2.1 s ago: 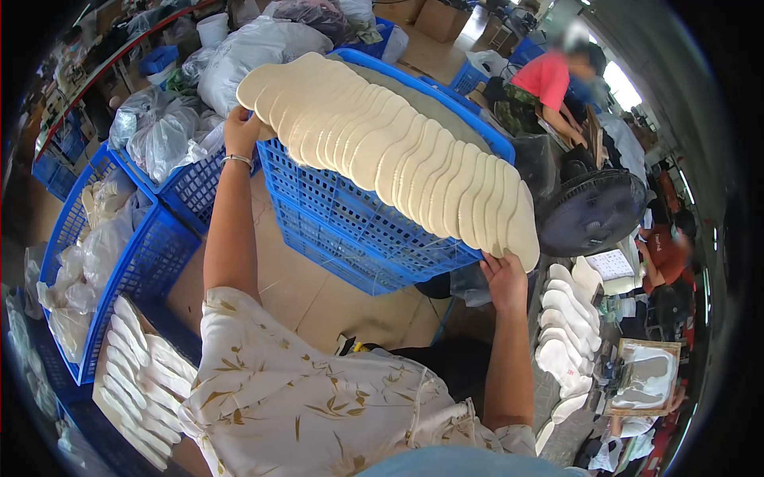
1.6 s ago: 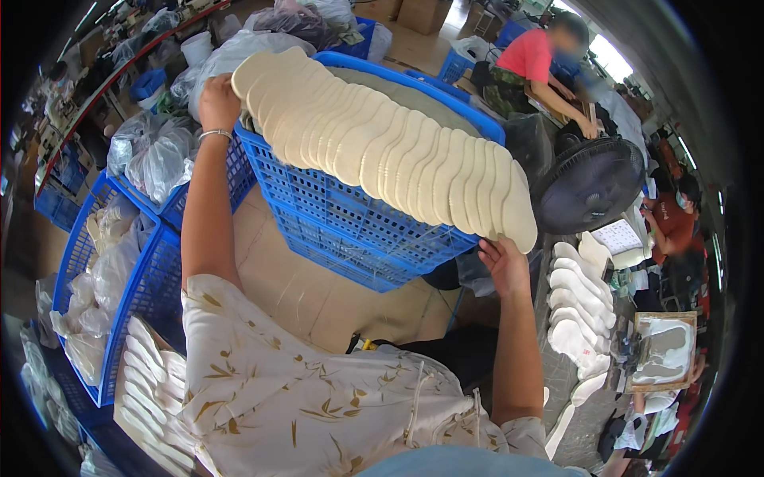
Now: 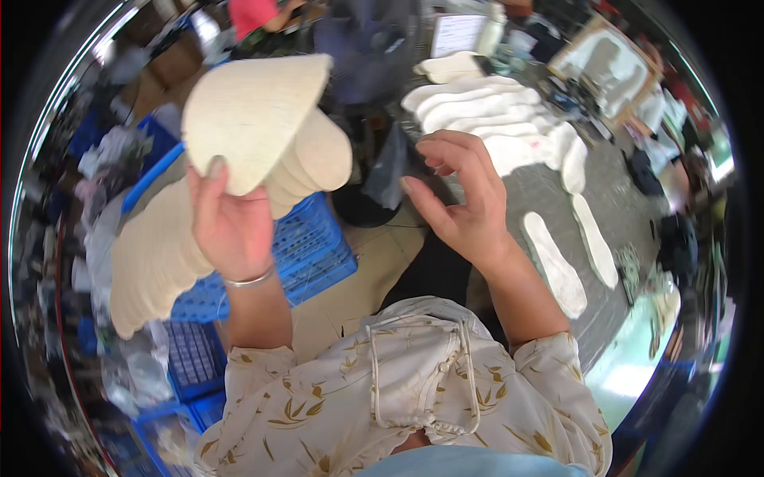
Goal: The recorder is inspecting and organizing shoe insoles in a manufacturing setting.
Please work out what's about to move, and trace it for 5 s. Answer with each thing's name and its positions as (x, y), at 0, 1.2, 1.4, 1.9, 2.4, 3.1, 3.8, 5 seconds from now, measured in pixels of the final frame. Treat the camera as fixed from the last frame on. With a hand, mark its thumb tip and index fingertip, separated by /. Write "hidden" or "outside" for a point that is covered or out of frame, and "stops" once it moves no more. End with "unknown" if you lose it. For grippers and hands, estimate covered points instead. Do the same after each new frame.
beige foam insole marked L: (253, 117) (643, 313) (665, 348) (651, 324) (577, 280) (562, 269) (564, 268) (557, 268)
left hand: (207, 176)/(196, 138) (539, 248)/(549, 224) (530, 284)/(564, 252) (573, 291)/(579, 254) (523, 228)/(523, 226) (521, 239)/(521, 217) (520, 242)/(520, 222) (514, 239)/(519, 230)
right hand: (409, 184)/(419, 153) (667, 343)/(670, 339) (675, 379)/(679, 375) (674, 377)/(677, 373) (607, 339)/(608, 338) (602, 339)/(600, 343) (610, 338)/(608, 340) (598, 336)/(597, 336)

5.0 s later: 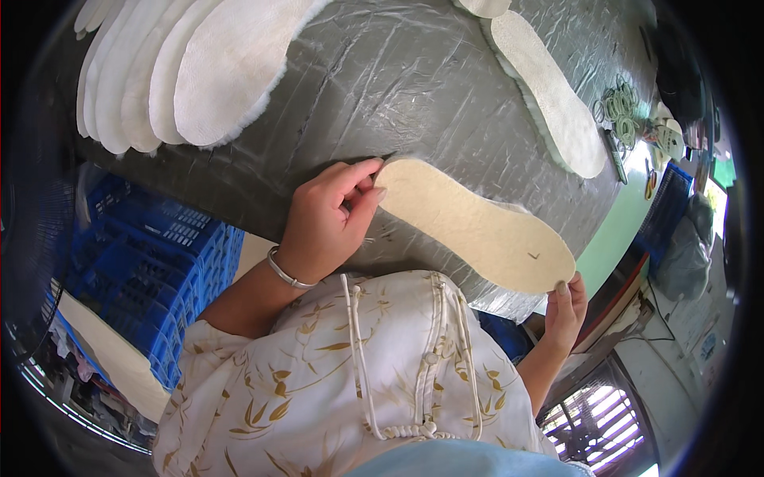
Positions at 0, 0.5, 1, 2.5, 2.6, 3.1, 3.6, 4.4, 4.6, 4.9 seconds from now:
beige foam insole marked L: (477, 228) (474, 235) (475, 252) (459, 228) (460, 226) (467, 209) (497, 226) (471, 201) (478, 213) (474, 211)
left hand: (376, 193)/(380, 166) (371, 193)/(375, 169) (358, 188)/(361, 159) (337, 183)/(335, 156) (333, 181)/(331, 151) (331, 149)/(308, 107) (452, 246)/(493, 227) (355, 187)/(359, 146) (372, 196)/(385, 164) (505, 274)/(530, 259)
right hand: (562, 284)/(561, 278) (554, 298)/(554, 291) (552, 322)/(553, 313) (523, 266)/(522, 264) (523, 265)/(523, 263) (530, 248)/(522, 251) (534, 239)/(524, 234) (536, 238)/(527, 231) (538, 242)/(529, 235) (544, 249)/(533, 240)

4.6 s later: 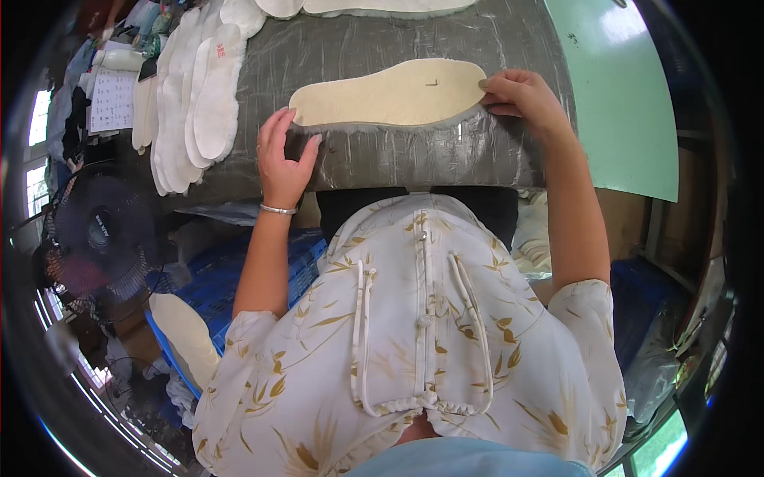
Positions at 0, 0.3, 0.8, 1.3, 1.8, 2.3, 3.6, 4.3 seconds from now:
beige foam insole marked L: (389, 97) (374, 94) (377, 73) (360, 68) (253, 65) (97, 136) (442, 13) (437, 85)
white fleece insole: (389, 128) (389, 128) (453, 78) (440, 75) (436, 70) (433, 84) (411, 65) (411, 65)
left hand: (313, 138)/(290, 110) (452, 119)/(435, 81) (439, 80)/(428, 72) (419, 73)/(405, 67) (173, 87)/(177, 83) (61, 168)/(63, 162) (286, 64)/(317, 52) (337, 103)/(343, 110)
right hand: (485, 82)/(483, 89) (478, 75)/(474, 83) (481, 67)/(499, 56) (476, 70)/(472, 77) (528, 85)/(523, 94) (527, 82)/(520, 81) (639, 47)/outside (577, 102)/(577, 99)

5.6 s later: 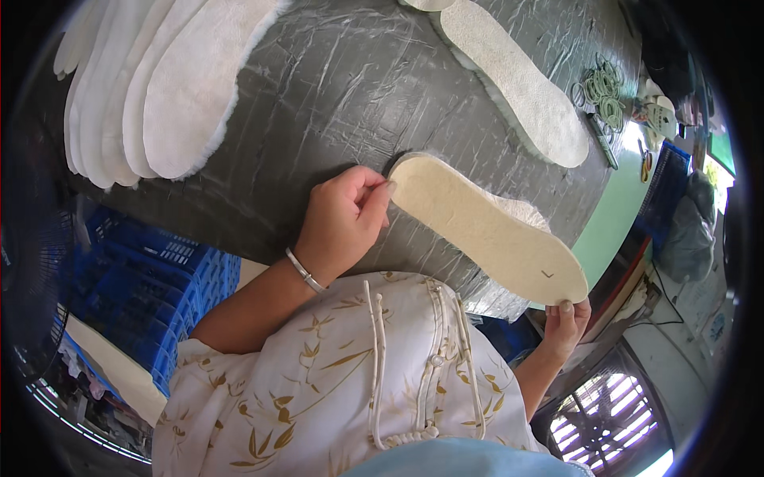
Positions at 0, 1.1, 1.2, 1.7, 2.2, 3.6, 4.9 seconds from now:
beige foam insole marked L: (489, 233) (471, 227) (469, 226) (464, 227) (464, 228) (513, 243) (607, 336)
white fleece insole: (511, 209) (511, 209) (511, 209) (511, 209) (511, 209) (523, 262) (562, 341)
left hand: (390, 188)/(386, 193) (360, 191)/(356, 196) (360, 191)/(356, 196) (352, 189)/(347, 196) (338, 182)/(332, 191) (512, 263)/(542, 249) (579, 340)/(613, 322)
right hand: (566, 304)/(565, 288) (541, 273)/(539, 269) (539, 271)/(538, 269) (531, 263)/(529, 261) (526, 263)/(522, 260) (544, 246)/(531, 253) (595, 336)/(609, 358)

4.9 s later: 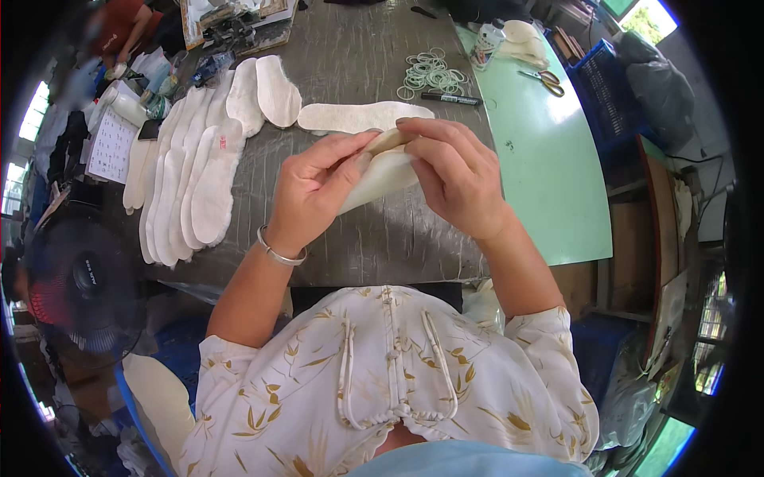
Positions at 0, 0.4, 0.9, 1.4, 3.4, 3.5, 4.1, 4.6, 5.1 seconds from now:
beige foam insole marked L: (386, 142) (391, 123) (380, 139) (370, 157) (381, 157) (383, 156) (391, 167) stops
white fleece insole: (380, 179) (385, 184) (374, 195) (363, 190) (369, 186) stops
left hand: (361, 161)/(374, 134) (357, 144)/(379, 124) (353, 162)/(359, 141) (338, 175)/(340, 149) (309, 123)/(329, 121) (311, 123)/(330, 121) (328, 131)/(341, 126) (308, 123)/(325, 121) (294, 116)/(309, 109)
right hand: (415, 158)/(418, 148) (426, 140)/(424, 124) (415, 157)/(414, 121) (411, 183)/(417, 171) (422, 173)/(409, 168) (418, 179)/(408, 169) (400, 192)/(394, 176) (416, 194)/(409, 185) (438, 212)/(432, 201)

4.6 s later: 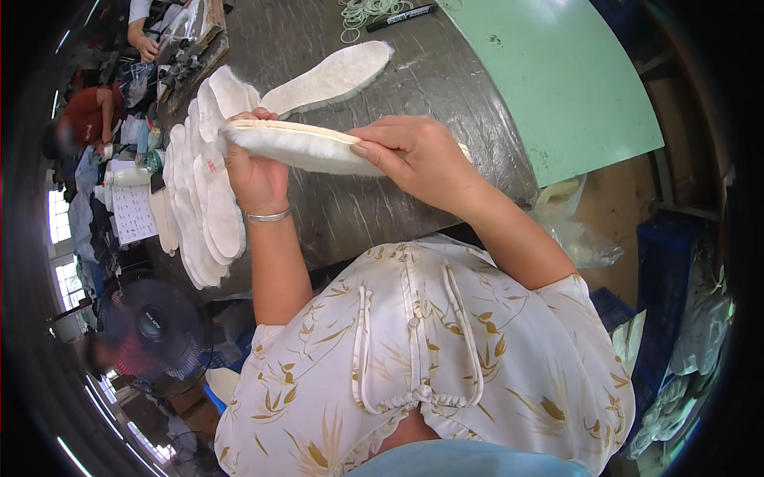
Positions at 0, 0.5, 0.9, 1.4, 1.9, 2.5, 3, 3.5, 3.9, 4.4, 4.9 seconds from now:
beige foam insole marked L: (331, 134) (333, 134) (335, 120) (337, 106) (342, 119) (313, 100) (356, 150) (368, 186) (370, 178) (380, 169) (375, 167)
white fleece insole: (328, 153) (333, 151) (343, 134) (344, 88) (344, 102) (337, 91) (360, 193) (380, 192) (379, 188) (370, 196) (372, 196)
left hand: (227, 137)/(247, 122) (220, 133)/(232, 117) (249, 79)/(264, 76) (274, 86)/(339, 63) (291, 73)/(328, 80) (356, 108)/(309, 94) (374, 178)/(337, 121) (376, 207)/(380, 173) (378, 208)/(379, 186) (372, 176)/(380, 179) (364, 156)/(368, 163)
right hand: (361, 149)/(356, 140) (408, 154)/(401, 141) (421, 144)/(421, 154) (418, 151)/(404, 152) (391, 168)/(400, 142) (393, 154)/(387, 135) (397, 150)/(385, 134) (413, 169)/(403, 150) (403, 178)/(391, 162) (398, 178)/(394, 171) (402, 182)/(395, 175)

